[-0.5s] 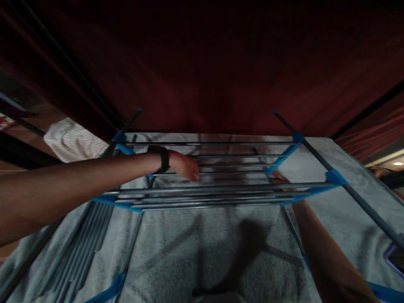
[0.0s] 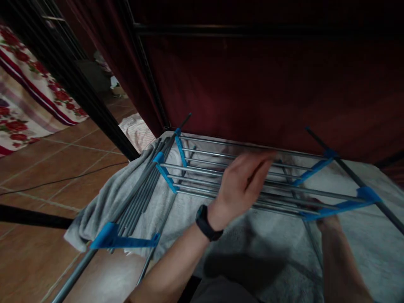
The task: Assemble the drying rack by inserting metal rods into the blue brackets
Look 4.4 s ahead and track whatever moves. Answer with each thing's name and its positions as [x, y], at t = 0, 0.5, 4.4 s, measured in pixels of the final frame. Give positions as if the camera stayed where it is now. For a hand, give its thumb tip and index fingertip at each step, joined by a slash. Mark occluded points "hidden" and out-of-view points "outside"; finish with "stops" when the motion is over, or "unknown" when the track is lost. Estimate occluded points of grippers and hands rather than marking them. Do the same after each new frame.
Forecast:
drying rack with blue brackets: [239, 185] [238, 183] [233, 174]
left hand: [266, 163]/[274, 157] [176, 192]/[172, 189] [185, 182]/[184, 186]
right hand: [314, 202]/[313, 203] [307, 224]/[306, 217] unknown

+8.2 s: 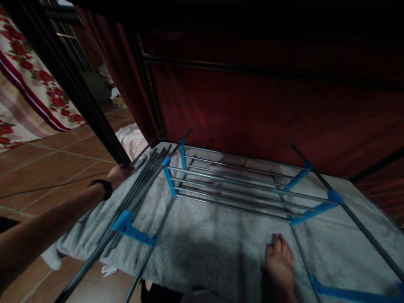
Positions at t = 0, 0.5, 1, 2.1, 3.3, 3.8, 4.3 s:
drying rack with blue brackets: [230, 189] [230, 189] [230, 189] [230, 189] [232, 188] [233, 179] [228, 178]
gray metal rod: hidden [190, 136] hidden hidden [229, 245] stops
right hand: [272, 249]/[273, 238] [274, 248]/[274, 236] [274, 247]/[272, 234] [278, 286]/[266, 281] unknown

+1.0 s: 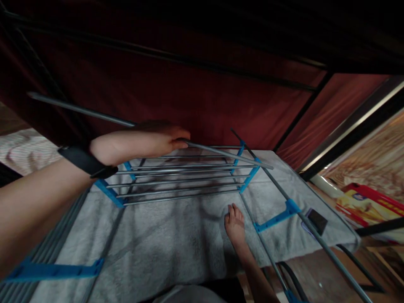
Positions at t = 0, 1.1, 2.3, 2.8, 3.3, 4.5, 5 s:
drying rack with blue brackets: [186, 180] [186, 180] [190, 180] [188, 171] [185, 172] hidden hidden
right hand: [230, 217]/[228, 208] [233, 245]/[225, 245] unknown

